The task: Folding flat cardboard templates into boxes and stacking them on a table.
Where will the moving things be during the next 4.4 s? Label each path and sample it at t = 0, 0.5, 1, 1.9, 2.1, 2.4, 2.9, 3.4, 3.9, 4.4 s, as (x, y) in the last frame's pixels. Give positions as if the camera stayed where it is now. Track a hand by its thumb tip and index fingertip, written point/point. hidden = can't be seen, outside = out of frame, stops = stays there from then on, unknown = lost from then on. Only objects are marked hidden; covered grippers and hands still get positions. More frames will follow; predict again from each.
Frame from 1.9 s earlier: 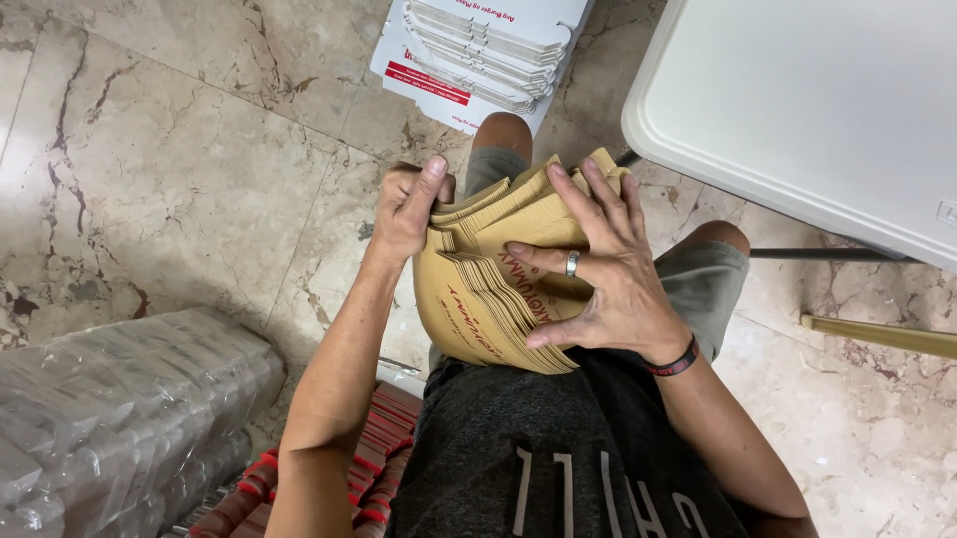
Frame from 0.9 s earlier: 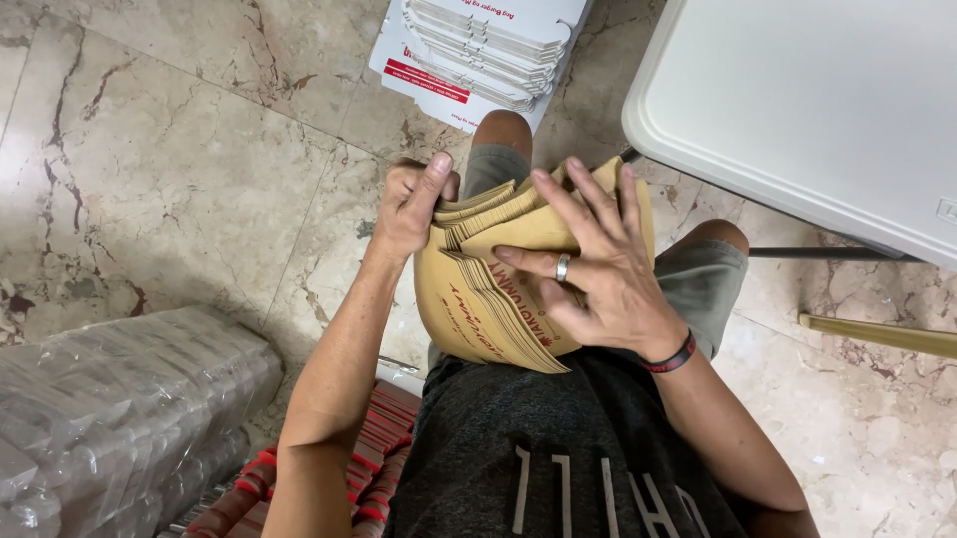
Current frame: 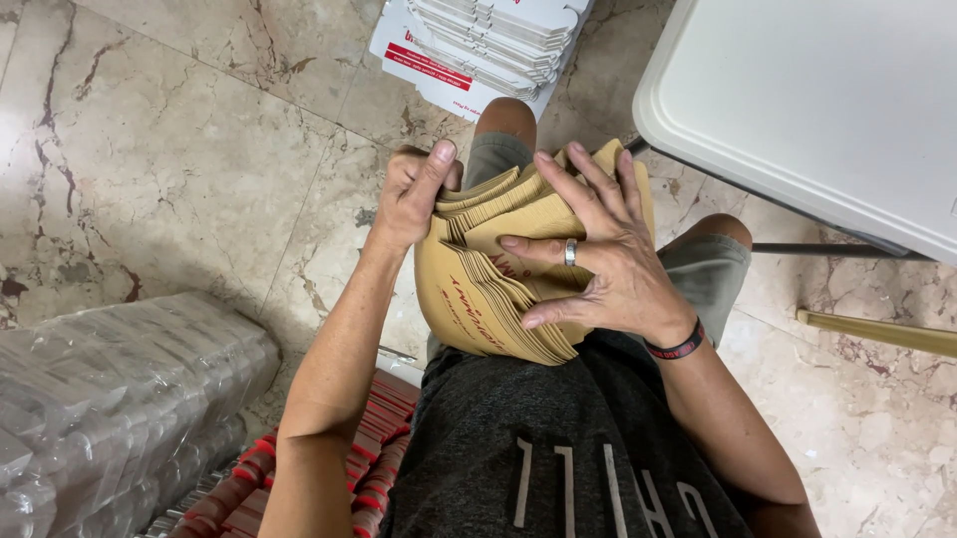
left hand: (450, 148)/(432, 208) (452, 147)/(427, 207) (451, 146)/(430, 204) (451, 146)/(428, 202) (455, 146)/(433, 205) (458, 144)/(432, 203) (458, 148)/(433, 206) (461, 111)/(453, 184) (398, 142)/(367, 145) (442, 274)/(454, 230)
right hand: (518, 326)/(504, 242) (517, 323)/(506, 248) (534, 276)/(503, 238) (512, 309)/(501, 239) (530, 253)/(495, 235) (503, 342)/(493, 244) (510, 325)/(496, 244) (553, 260)/(637, 166) (587, 218)/(656, 170) (592, 339)/(617, 296)

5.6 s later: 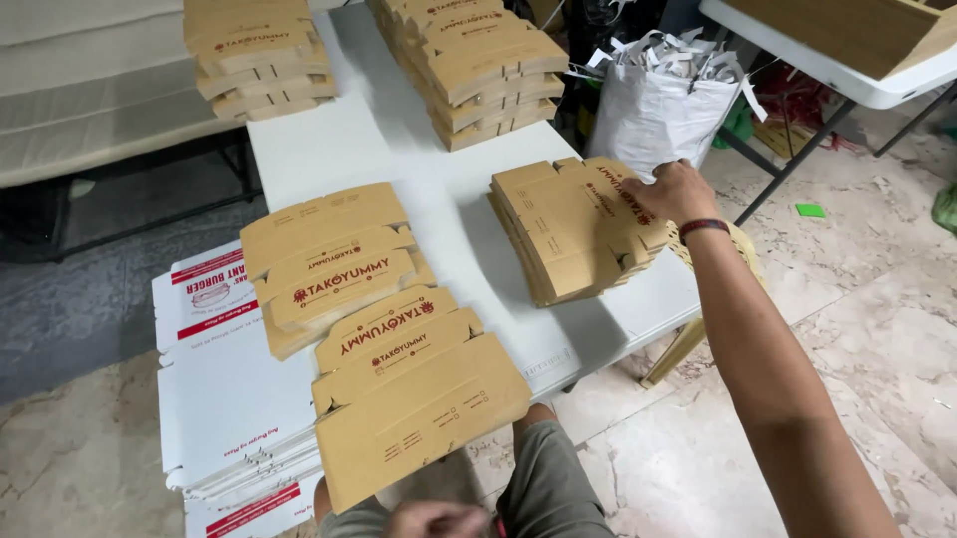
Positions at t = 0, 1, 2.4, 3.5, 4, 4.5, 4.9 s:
second bundle of brown Takoyummy box templates: (583, 221) (588, 220) (596, 193) outside outside outside outside
left hand: (482, 513)/(472, 512) (564, 245)/(544, 248) (448, 219)/(500, 213) outside outside outside outside
right hand: (622, 179)/(653, 187) (619, 196)/(646, 180) (656, 174)/(651, 194) outside outside outside outside

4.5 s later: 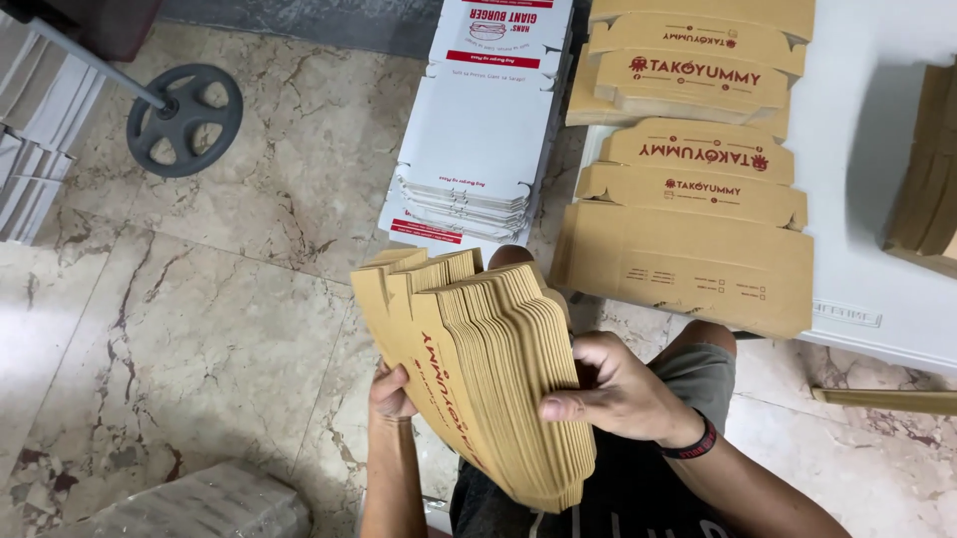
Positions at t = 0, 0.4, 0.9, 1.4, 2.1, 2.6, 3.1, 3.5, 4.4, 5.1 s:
second bundle of brown Takoyummy box templates: (478, 374) (481, 381) (480, 357) (492, 374) (483, 353) (495, 374) (468, 339) (471, 364) (550, 295) outside
left hand: (405, 373)/(416, 338) (423, 365)/(430, 332) (411, 363)/(407, 327) (423, 362)/(428, 324) (421, 365)/(412, 319) (429, 368)/(428, 327) (433, 363)/(439, 330) (423, 375)/(438, 348) (558, 328)/(558, 331) (825, 175)/(798, 133)
right hand: (542, 415)/(553, 402) (527, 426)/(566, 403) (571, 338)/(536, 316) (548, 406)/(535, 377) (546, 384)/(555, 368) (550, 400)/(550, 370) (526, 369)/(523, 271) (584, 336)/(571, 262) outside/(804, 281) outside

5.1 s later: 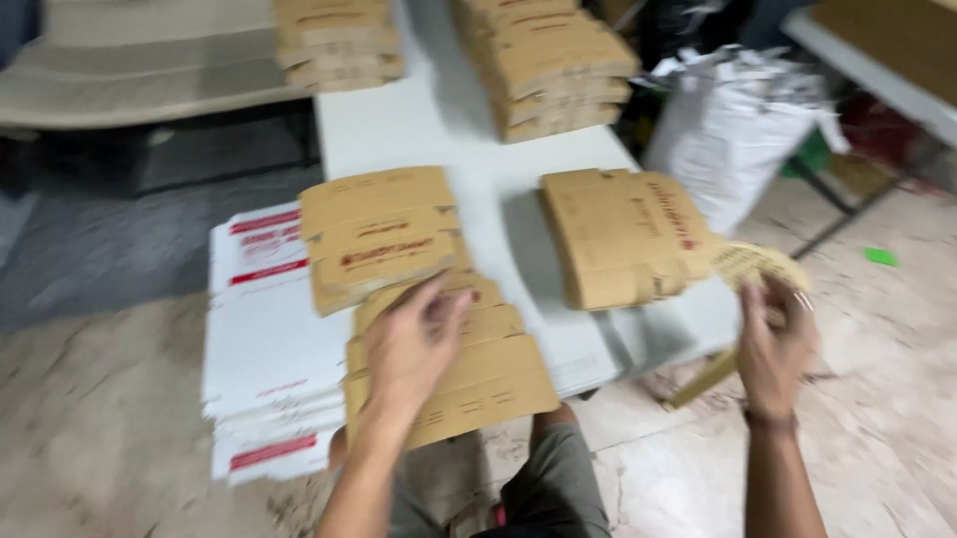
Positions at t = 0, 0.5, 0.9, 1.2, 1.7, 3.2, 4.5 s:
bundle of brown Takoyummy box templates: (456, 366) (433, 366) (440, 456) (439, 355) (441, 361) (388, 226) (384, 220)
left hand: (467, 300)/(449, 276) (367, 372)/(365, 378) (361, 508)/(352, 466) (347, 429)/(321, 371) (371, 418)/(302, 363) (325, 253)/(296, 251) (377, 122)/(366, 167)
right hand: (750, 285)/(764, 275) (515, 394)/(520, 392) (530, 453)/(518, 421) (527, 379)/(564, 384) (512, 378)/(514, 350) (461, 225)/(477, 238) (389, 310)/(412, 306)

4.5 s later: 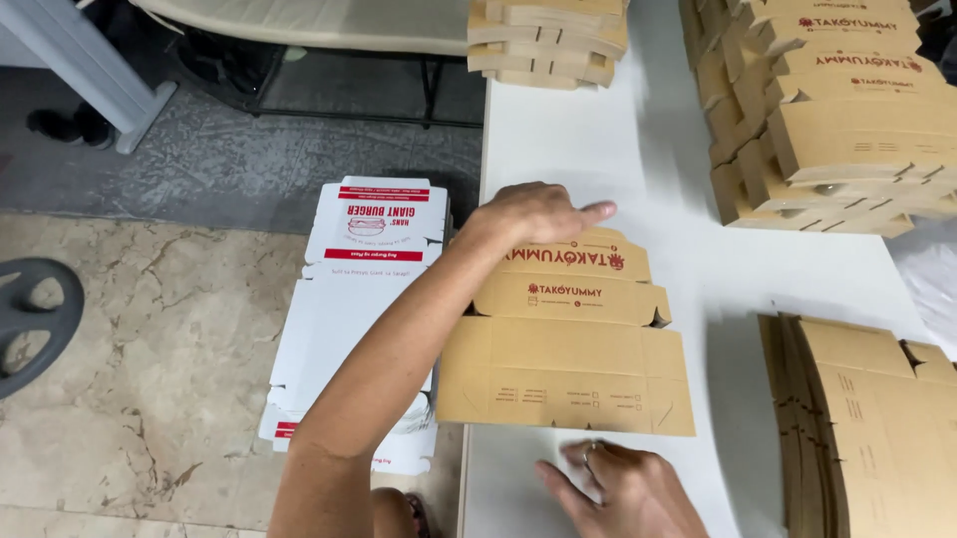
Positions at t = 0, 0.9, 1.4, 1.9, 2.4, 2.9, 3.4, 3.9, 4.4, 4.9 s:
second bundle of brown Takoyummy box templates: (879, 433) (879, 433) (879, 433) (905, 444) (898, 436) (918, 445) outside outside outside outside
left hand: (618, 205)/(562, 243) (482, 288)/(456, 283) (471, 451)/(485, 429) outside/(814, 473) outside/(831, 519) outside/(837, 518) outside outside outside outside
right hand: (544, 471)/(573, 469) (648, 324)/(652, 305) outside outside outside outside outside outside outside outside

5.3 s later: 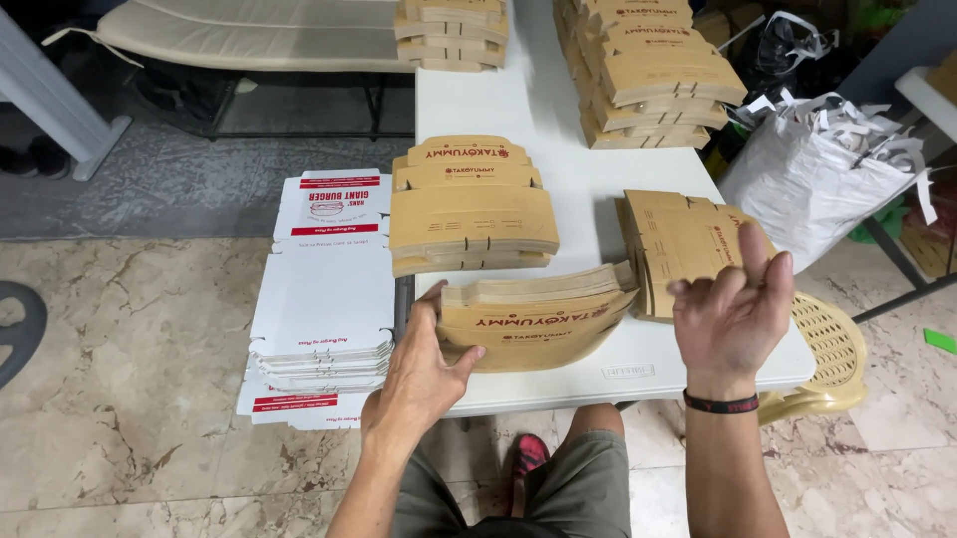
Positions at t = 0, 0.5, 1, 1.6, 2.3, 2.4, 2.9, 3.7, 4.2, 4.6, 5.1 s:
second bundle of brown Takoyummy box templates: (535, 318) (511, 323) (497, 361) (412, 527) outside outside outside outside outside outside outside
left hand: (480, 353)/(444, 300) (479, 351)/(454, 305) (454, 379)/(398, 303) (380, 526)/(380, 533) outside/(343, 527) outside/(344, 532) (325, 470)/(345, 512) (302, 494)/outside (291, 515)/outside stops
right hand: (782, 266)/(750, 228) (503, 336)/(484, 214) (532, 356)/(583, 344) (462, 473)/(483, 464) (362, 537)/(383, 500) outside/(381, 509) outside/(387, 493) (498, 458)/(452, 479) outside (477, 535)/(448, 500) outside

